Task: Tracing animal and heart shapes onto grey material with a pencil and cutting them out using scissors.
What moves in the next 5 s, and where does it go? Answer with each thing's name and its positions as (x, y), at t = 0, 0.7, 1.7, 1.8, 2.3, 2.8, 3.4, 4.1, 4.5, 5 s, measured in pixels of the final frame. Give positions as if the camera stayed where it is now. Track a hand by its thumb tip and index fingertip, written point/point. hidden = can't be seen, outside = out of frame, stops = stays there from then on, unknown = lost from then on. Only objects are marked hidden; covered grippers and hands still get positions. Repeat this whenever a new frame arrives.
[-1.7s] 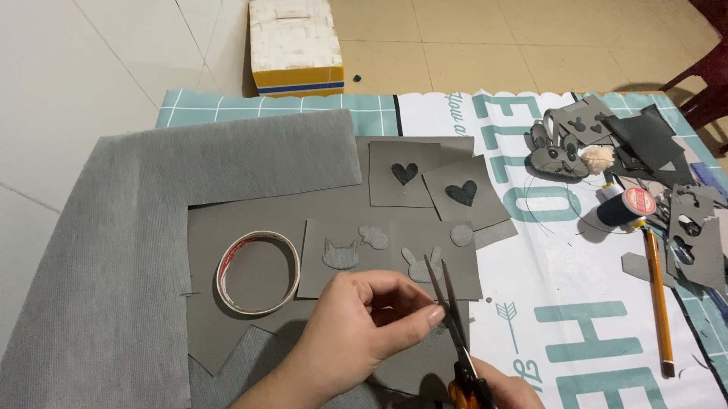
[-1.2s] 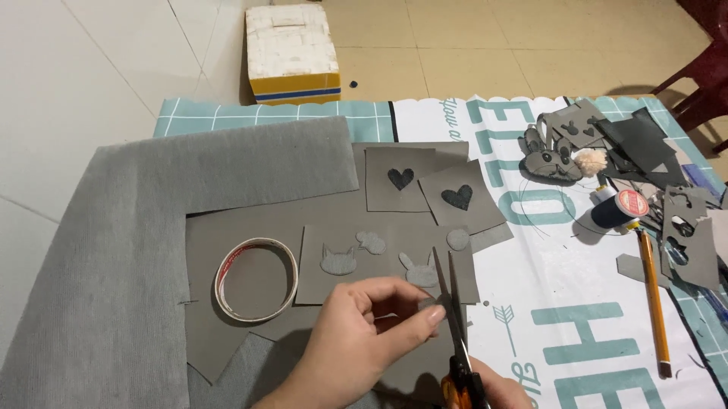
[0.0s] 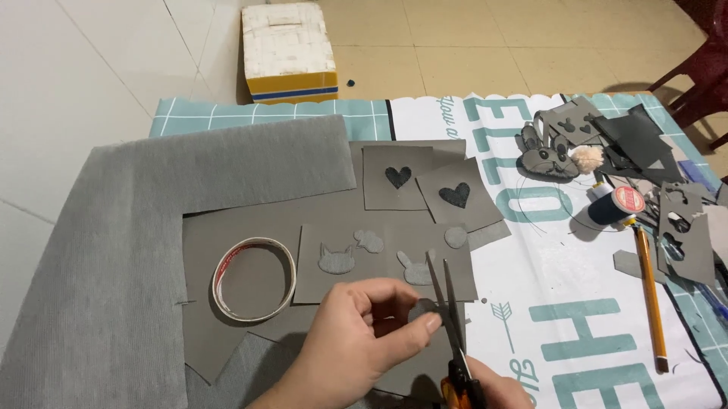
small grey circle cutout: (424, 310) (425, 307) (429, 307) (430, 304) (437, 308) (436, 310) (438, 315) (434, 310) (437, 307) (437, 318)
right hand: (437, 391)/(434, 365) (441, 395)/(436, 370) (442, 397)/(435, 365) (442, 395)/(436, 373) (439, 392)/(435, 365) (443, 390)/(437, 359) (432, 395)/(435, 380) (440, 397)/(436, 360) (430, 392)/(431, 383) (443, 395)/(437, 355)

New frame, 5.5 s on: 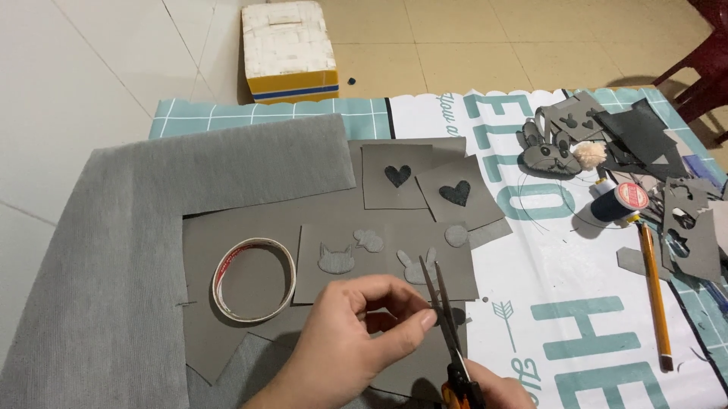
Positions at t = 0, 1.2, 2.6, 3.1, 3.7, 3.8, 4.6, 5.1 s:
orange-handled scissors: (456, 356) (454, 356) (571, 291) stops
small grey circle cutout: (433, 309) (430, 308) hidden (464, 343) (462, 256) (453, 255) (455, 248) (445, 259)
left hand: (433, 316)/(432, 320) (430, 315)/(424, 324) (475, 404)/(469, 387) (453, 338)/(447, 344) (438, 327)/(431, 288) (439, 330)/(433, 295) (441, 324)/(441, 306) (439, 326)/(439, 312)
right hand: (444, 400)/(439, 364) outside/(438, 368) (548, 343)/(539, 318) (476, 352)/(477, 356) (468, 258)/(468, 265) (461, 256)/(463, 264) (458, 250)/(464, 250) (447, 264)/(457, 259)

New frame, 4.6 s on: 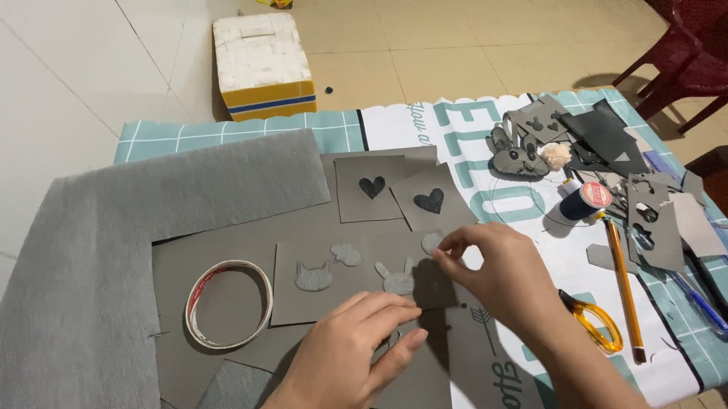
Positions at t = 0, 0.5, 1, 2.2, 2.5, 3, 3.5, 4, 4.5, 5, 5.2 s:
small grey circle cutout: (433, 253) (425, 266) stops
tiny grey dot cutout: (463, 306) (463, 306) (463, 305) (424, 273) (426, 274) (420, 274) hidden hidden hidden hidden hidden
bunch of curled grey offcuts: (396, 338) (396, 338) (396, 338) (396, 338) (396, 338) (396, 338) (396, 338) (396, 338) (440, 335) (475, 332) (474, 339)
left hand: (419, 333)/(421, 314) (418, 335)/(419, 319) (414, 334)/(417, 320) (413, 333)/(418, 323) (413, 334)/(417, 325) (412, 333)/(418, 327) (386, 308)/(381, 311) (355, 272)/(353, 276) (307, 240)/(311, 245) (307, 240)/(310, 246) (316, 247)/(322, 253)
right hand: (436, 256)/(442, 255) (427, 271)/(436, 264) (469, 308)/(468, 303) (427, 281)/(430, 281) (432, 281)/(433, 282) (424, 281)/(429, 279) (456, 257)/(463, 269) (488, 243)/(480, 246) (416, 376)/(400, 343) (486, 361)/(470, 340) (479, 352)/(474, 336)

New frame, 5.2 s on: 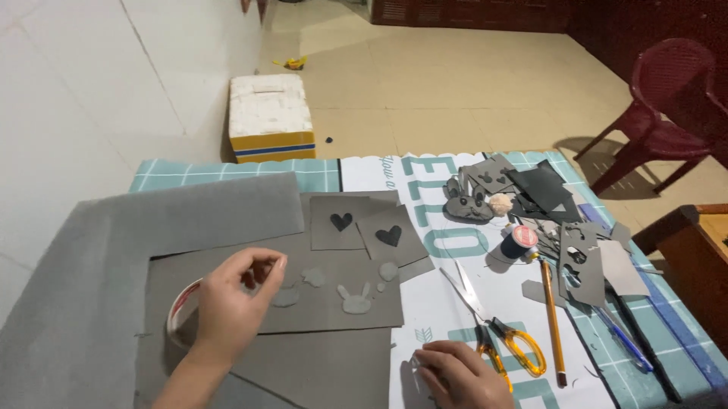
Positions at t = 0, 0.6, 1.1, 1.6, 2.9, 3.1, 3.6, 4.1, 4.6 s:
roll of white tape: (198, 312) (198, 312) (198, 312) (198, 312) (198, 312) (198, 312) (198, 312) (216, 282) (237, 246)
bunch of curled grey offcuts: (420, 360) (573, 258) hidden hidden hidden hidden hidden hidden hidden
left hand: (280, 264)/(285, 270) (295, 275)/(295, 283) (305, 280)/(309, 283) (307, 281)/(311, 285) (312, 291)/(313, 300) (310, 296)/(314, 304) (311, 302)/(318, 303) (262, 288)/(241, 314) (246, 274)/(243, 277)
right hand: (420, 370)/(416, 356) (568, 269)/(582, 259) (396, 349)/(393, 345) (409, 359)/(415, 359) (318, 392)/(329, 377) (499, 302)/(501, 285) (577, 251)/(572, 230) (500, 276)/(501, 272) (440, 258)/(439, 260)

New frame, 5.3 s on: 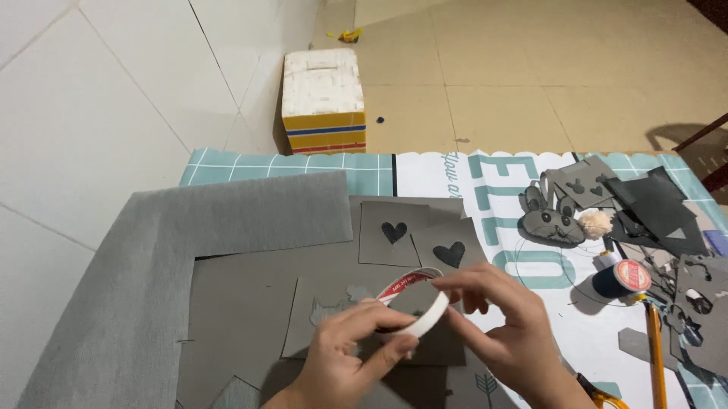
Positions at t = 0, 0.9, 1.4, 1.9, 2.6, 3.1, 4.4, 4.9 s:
orange-handled scissors: (582, 384) (582, 384) (582, 384) (582, 384) (582, 384) (582, 384) (582, 384) (568, 371)
roll of white tape: (409, 304) (420, 325) (398, 334) (387, 345) (392, 349) (399, 344) (381, 313) (384, 314)
left hand: (412, 339)/(423, 324) (381, 295)/(410, 294) (404, 352)/(409, 285) (379, 298)/(397, 307) (385, 301)/(401, 312) (389, 302)/(407, 280) (402, 339)/(404, 316) (403, 341)/(403, 314)
right hand: (445, 304)/(435, 288) (459, 353)/(450, 327) (437, 330)/(422, 320) (417, 334)/(416, 326) (424, 333)/(413, 314) (431, 321)/(428, 323) (496, 388)/(495, 362) outside

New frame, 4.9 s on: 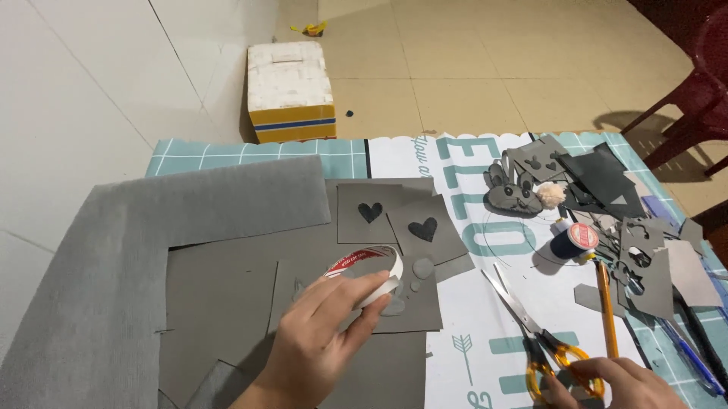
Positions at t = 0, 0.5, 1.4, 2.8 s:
orange-handled scissors: (532, 329) (587, 348) (445, 350) (486, 315)
roll of white tape: (364, 278) (364, 283) (378, 286) (378, 300)
left hand: (383, 304)/(382, 279) (386, 305)/(386, 283) (385, 316)/(382, 288) (396, 322)/(397, 297)
right hand: (541, 380)/(568, 378) (545, 384)/(560, 369) (464, 391)/(476, 389) (473, 337)/(470, 343)

